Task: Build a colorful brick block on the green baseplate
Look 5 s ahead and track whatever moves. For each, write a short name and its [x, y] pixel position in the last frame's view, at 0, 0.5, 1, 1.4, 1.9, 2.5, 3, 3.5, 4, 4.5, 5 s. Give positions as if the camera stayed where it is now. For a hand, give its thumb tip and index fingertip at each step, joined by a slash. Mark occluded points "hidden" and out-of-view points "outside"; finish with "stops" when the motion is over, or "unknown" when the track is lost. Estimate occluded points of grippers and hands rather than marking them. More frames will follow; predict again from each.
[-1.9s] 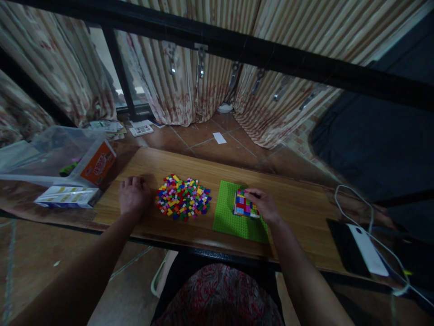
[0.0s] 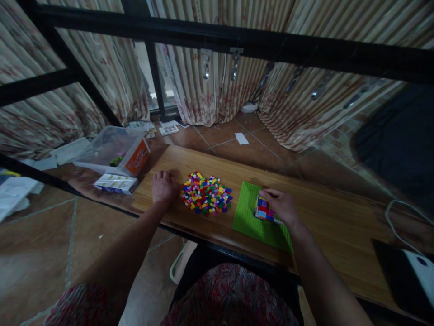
right hand: [260, 191]/[259, 193] [263, 190]/[263, 190] [227, 214]/[223, 213] [228, 211]/[223, 209] [228, 212]/[224, 214] [228, 212]/[225, 214] [227, 211]/[224, 212] [215, 201]/[211, 197] [212, 200]/[210, 194] [206, 201]/[203, 198] [209, 198]/[206, 192]

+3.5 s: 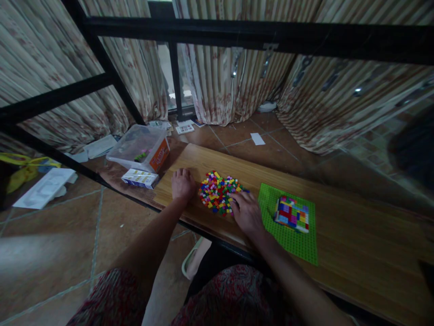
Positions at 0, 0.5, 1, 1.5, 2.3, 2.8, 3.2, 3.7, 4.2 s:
long red brick: hidden hidden hidden hidden [222, 193] [230, 192] [262, 206] [283, 269] [334, 311]
left hand: [190, 176]/[190, 174] [190, 176]/[190, 174] [190, 177]/[191, 174] [190, 176]/[190, 174] [190, 177]/[191, 174] [190, 175]/[190, 173] [196, 180]/[197, 180] [287, 247]/[275, 251] [347, 295]/[319, 293]
right hand: [233, 201]/[229, 197] [230, 200]/[227, 194] [223, 200]/[221, 198] [226, 198]/[223, 191] [221, 199]/[222, 189] [229, 195]/[231, 194] [261, 207]/[257, 204] [294, 261]/[282, 252] [360, 320]/[327, 287]

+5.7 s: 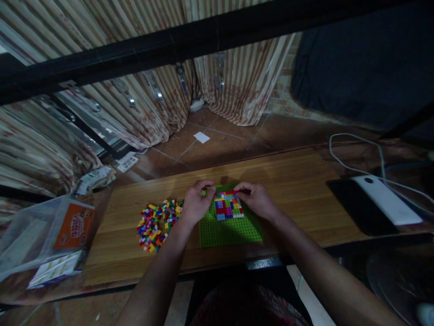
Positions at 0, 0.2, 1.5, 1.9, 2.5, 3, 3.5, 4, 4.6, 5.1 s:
long red brick: [231, 192] [233, 192] [227, 196] [224, 204] [226, 202] stops
small purple brick: hidden hidden hidden hidden hidden hidden hidden [185, 230] [208, 226] [223, 197]
left hand: [213, 187]/[215, 186] [228, 190]/[231, 192] [225, 190]/[229, 195] [226, 192]/[229, 196] [226, 192]/[229, 196] [209, 197]/[213, 198] [179, 264]/[183, 260] [176, 260]/[180, 256] [176, 258]/[179, 254] [176, 256]/[179, 254]
right hand: [236, 193]/[234, 194] [237, 195]/[235, 192] [230, 206]/[227, 205] [229, 205]/[226, 202] [229, 205]/[226, 199] [241, 214]/[237, 206] [208, 248]/[203, 246] [189, 232]/[185, 233] [211, 229]/[209, 227] [224, 196]/[223, 197]

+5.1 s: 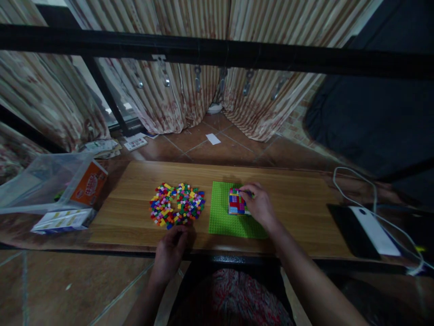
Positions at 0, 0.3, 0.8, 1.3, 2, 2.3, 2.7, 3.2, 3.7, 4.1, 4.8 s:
right hand: [242, 191]/[239, 192] [242, 191]/[239, 193] [243, 192]/[239, 194] [246, 188]/[243, 188] [241, 190]/[240, 191] [240, 189]/[239, 191] [248, 188]/[244, 187] [242, 192]/[240, 189] [241, 192]/[240, 191] [249, 191]/[247, 189] [203, 205]/[198, 205]

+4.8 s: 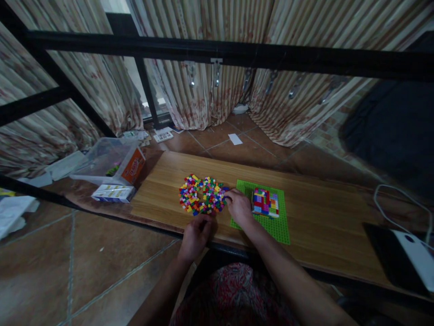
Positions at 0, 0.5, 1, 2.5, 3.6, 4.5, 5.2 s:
small pale pink brick: [224, 197] [243, 199] [277, 199] hidden hidden hidden hidden
small blue brick: hidden hidden hidden hidden hidden [224, 192] [237, 206]
left hand: [210, 224]/[212, 223] [211, 223]/[210, 223] [212, 221]/[210, 221] [267, 206]/[270, 197] [242, 218]/[244, 212] [227, 225]/[231, 224] [228, 222]/[232, 219]
right hand: [226, 199]/[221, 198] [247, 203]/[239, 200] [281, 200]/[276, 200] [269, 194]/[272, 188] [280, 197]/[279, 193] [226, 192]/[224, 191] [238, 208]/[232, 205]

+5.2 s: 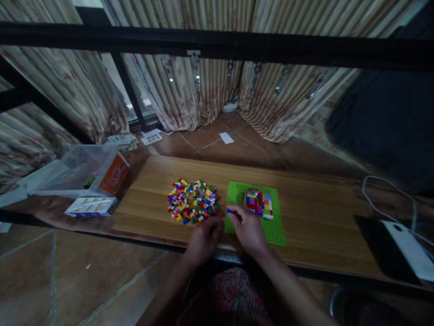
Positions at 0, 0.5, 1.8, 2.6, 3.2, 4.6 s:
small blue brick: [229, 211] [271, 202] [265, 192] [262, 191] hidden hidden
right hand: [231, 213]/[225, 210] [273, 205]/[270, 200] [267, 192]/[262, 191] [264, 195]/[259, 193] [243, 210]/[237, 208] [184, 225]/[188, 221]

